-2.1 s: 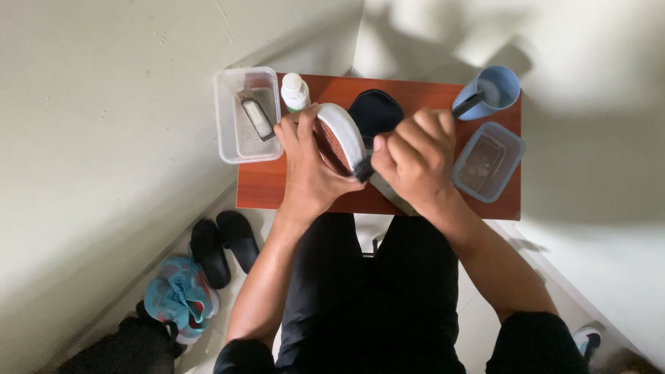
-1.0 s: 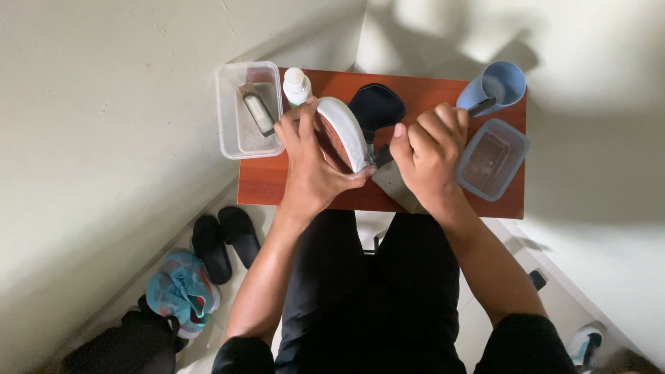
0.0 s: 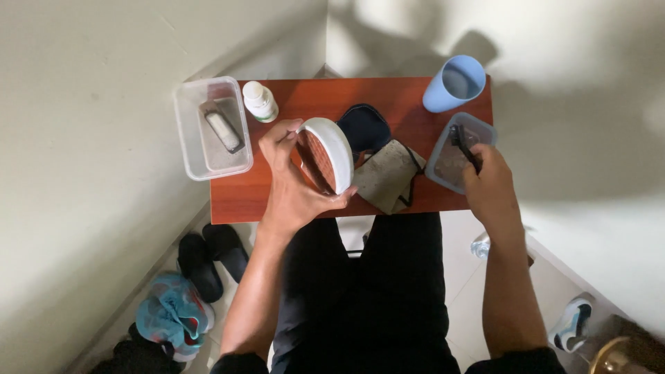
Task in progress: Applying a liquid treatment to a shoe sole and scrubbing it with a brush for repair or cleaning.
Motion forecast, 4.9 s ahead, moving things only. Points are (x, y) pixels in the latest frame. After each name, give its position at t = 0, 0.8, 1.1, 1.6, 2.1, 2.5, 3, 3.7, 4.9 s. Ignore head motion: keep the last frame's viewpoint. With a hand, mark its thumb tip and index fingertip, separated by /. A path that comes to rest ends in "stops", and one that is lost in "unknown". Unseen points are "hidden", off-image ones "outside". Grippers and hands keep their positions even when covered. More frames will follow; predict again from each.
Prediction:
navy and white sneaker: (332, 152) (343, 171) (335, 173) (337, 170) (344, 175) (346, 175) (343, 178) (346, 183) (327, 141)
gray cloth with black trim: (388, 177) (388, 177) (396, 171) (438, 216) (440, 237) (466, 223) (423, 174) (368, 181) (361, 139)
left hand: (358, 187)/(297, 133) (355, 212)/(302, 167) (351, 215)/(295, 173) (351, 208)/(307, 165) (357, 216)/(320, 170) (358, 214)/(321, 167) (355, 215)/(319, 168) (358, 217)/(332, 165) (351, 181)/(303, 128)
right hand: (469, 164)/(469, 153) (408, 157)/(417, 141) (419, 138)/(415, 137) (461, 186)/(451, 183) (475, 222)/(456, 234) (462, 212)/(468, 177) (446, 152)/(437, 137) (362, 167)/(344, 163) (360, 164)/(336, 156)

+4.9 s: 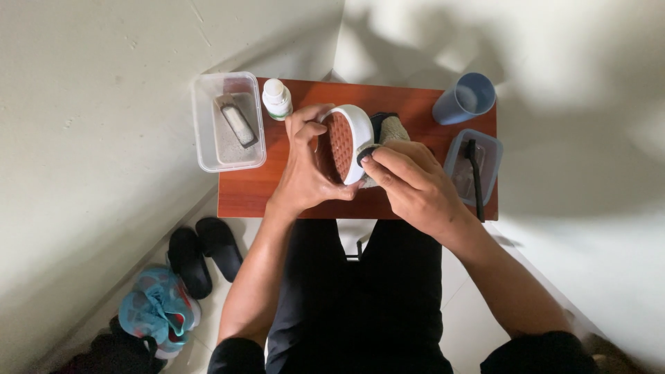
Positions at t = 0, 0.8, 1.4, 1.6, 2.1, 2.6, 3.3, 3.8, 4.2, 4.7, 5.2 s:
navy and white sneaker: (348, 142) (332, 128) (329, 124) (326, 127) (331, 134) (338, 138) (329, 127) (329, 134) (329, 135) (327, 154) (321, 177)
gray cloth with black trim: (387, 142) (359, 151) (391, 192) (391, 187) (390, 169) (413, 205) (372, 183) (397, 199) (368, 208) (416, 147) (396, 149)
left hand: (367, 184)/(327, 128) (355, 173)/(297, 96) (359, 155)/(298, 89) (355, 160)/(305, 95) (354, 171)/(314, 111) (359, 165)/(326, 118) (352, 154)/(311, 104) (350, 172)/(307, 108) (336, 176)/(308, 119) (354, 187)/(289, 166) (350, 209)/(285, 236)
right hand: (380, 167)/(358, 157) (356, 178)/(337, 171) (415, 149)/(420, 147) (414, 166)/(405, 156) (381, 201)/(373, 196) (410, 196)/(414, 160) (374, 194)/(359, 171) (382, 186)/(385, 179) (339, 197)/(338, 191) (411, 131)/(413, 127) (392, 140)/(397, 133)

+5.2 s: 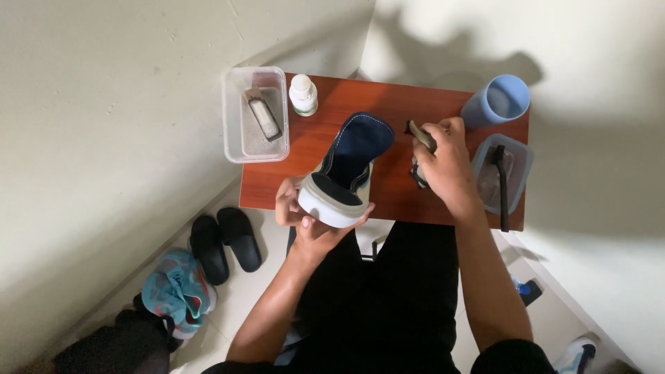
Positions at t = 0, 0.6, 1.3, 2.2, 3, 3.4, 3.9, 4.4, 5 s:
navy and white sneaker: (343, 175) (346, 152) (358, 153) (358, 153) (355, 155) stops
gray cloth with black trim: (421, 151) (425, 158) (428, 160) (434, 156) stops
left hand: (369, 209)/(304, 231) (361, 189)/(297, 191) (375, 229)/(312, 212) (325, 142)/(348, 133) (332, 160)/(352, 134) (346, 147)/(356, 132) (331, 193)/(320, 186) (350, 228)/(336, 209) (346, 220)/(335, 214)
right hand: (416, 142)/(422, 135) (423, 151)/(428, 141) (419, 155)/(428, 140) (379, 156)/(358, 131) (368, 154)/(367, 146) (370, 155)/(371, 148) (399, 171)/(395, 157) (383, 216)/(382, 209) (375, 218)/(377, 210)

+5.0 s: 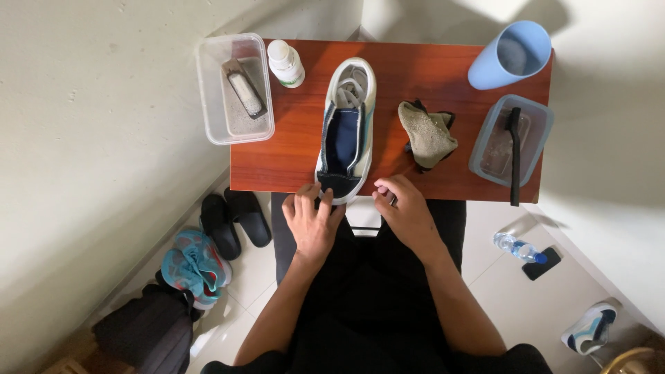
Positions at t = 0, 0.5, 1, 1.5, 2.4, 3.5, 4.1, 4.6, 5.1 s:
navy and white sneaker: (346, 132) (333, 132) (349, 138) (351, 136) (356, 139) (361, 141) (369, 96) (354, 111) (348, 136)
black long-handled brush: (515, 155) (515, 155) (515, 155) (515, 155) (515, 155) (515, 155) (515, 155) (515, 148) (542, 148)
left hand: (343, 198)/(330, 192) (342, 201)/(316, 193) (342, 203)/(332, 199) (339, 124)/(332, 122) (371, 86)/(366, 99) (371, 84)/(372, 89) (369, 83)/(364, 97) (340, 139)/(321, 158) (329, 156)/(304, 171)
right hand: (371, 195)/(375, 186) (365, 195)/(368, 187) (380, 181)/(379, 175) (383, 178)/(381, 173) (389, 174)/(387, 174) (392, 175)/(390, 171) (407, 173)/(406, 167) (512, 158)/(522, 155) (553, 163)/(544, 159)

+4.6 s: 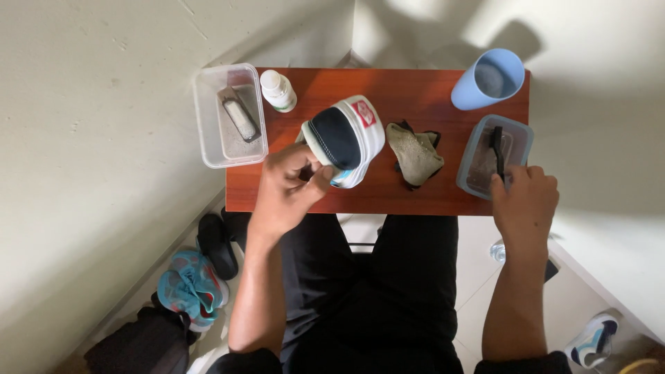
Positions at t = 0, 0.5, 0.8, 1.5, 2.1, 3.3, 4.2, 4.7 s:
navy and white sneaker: (342, 140) (337, 164) (336, 160) (326, 162) (331, 163) (336, 173) (338, 168) (337, 159)
black long-handled brush: (500, 166) (525, 166) (522, 171) (529, 180) (518, 199) (410, 170) (396, 184) (399, 195)
left hand: (329, 166)/(312, 184) (319, 183)/(296, 198) (311, 184)/(315, 188) (303, 184)/(302, 190) (303, 187)/(311, 181) (303, 174)/(312, 173) (299, 170)/(309, 168) (332, 206)/(315, 134)
right hand: (498, 177)/(508, 173) (537, 180)/(529, 176) (528, 181)/(526, 170) (532, 190)/(528, 173) (516, 205)/(511, 205) (393, 168)/(414, 172) (385, 197)/(388, 174) (362, 184)/(386, 189)

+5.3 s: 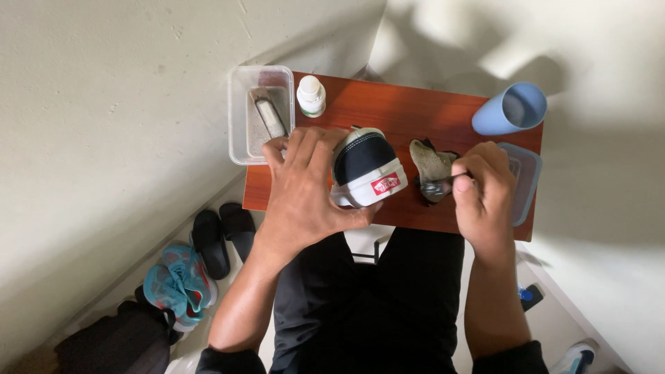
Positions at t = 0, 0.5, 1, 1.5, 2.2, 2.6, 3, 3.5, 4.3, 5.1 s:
navy and white sneaker: (367, 168) (369, 169) (371, 173) (373, 176) (380, 186) (375, 204) (373, 213) (383, 207) (392, 200) (400, 201)
black long-handled brush: (462, 182) (443, 180) (463, 175) (453, 187) (464, 199) (450, 209) (451, 210) (452, 224) (457, 214) (484, 209)
left hand: (374, 208)/(349, 138) (385, 207)/(353, 138) (391, 202)/(348, 146) (396, 211)/(352, 145) (410, 224)/(358, 160) (399, 239)/(356, 182) (392, 247)/(356, 193) (400, 236)/(360, 182) (407, 227)/(370, 173) (422, 228)/(379, 174)
right hand: (460, 178)/(458, 187) (420, 177)/(446, 183) (442, 170)/(473, 183) (421, 196)/(453, 203) (431, 210)/(460, 215) (433, 204)/(442, 210) (436, 201)/(447, 216) (426, 226)/(442, 233) (446, 212)/(457, 222) (450, 206)/(472, 230)

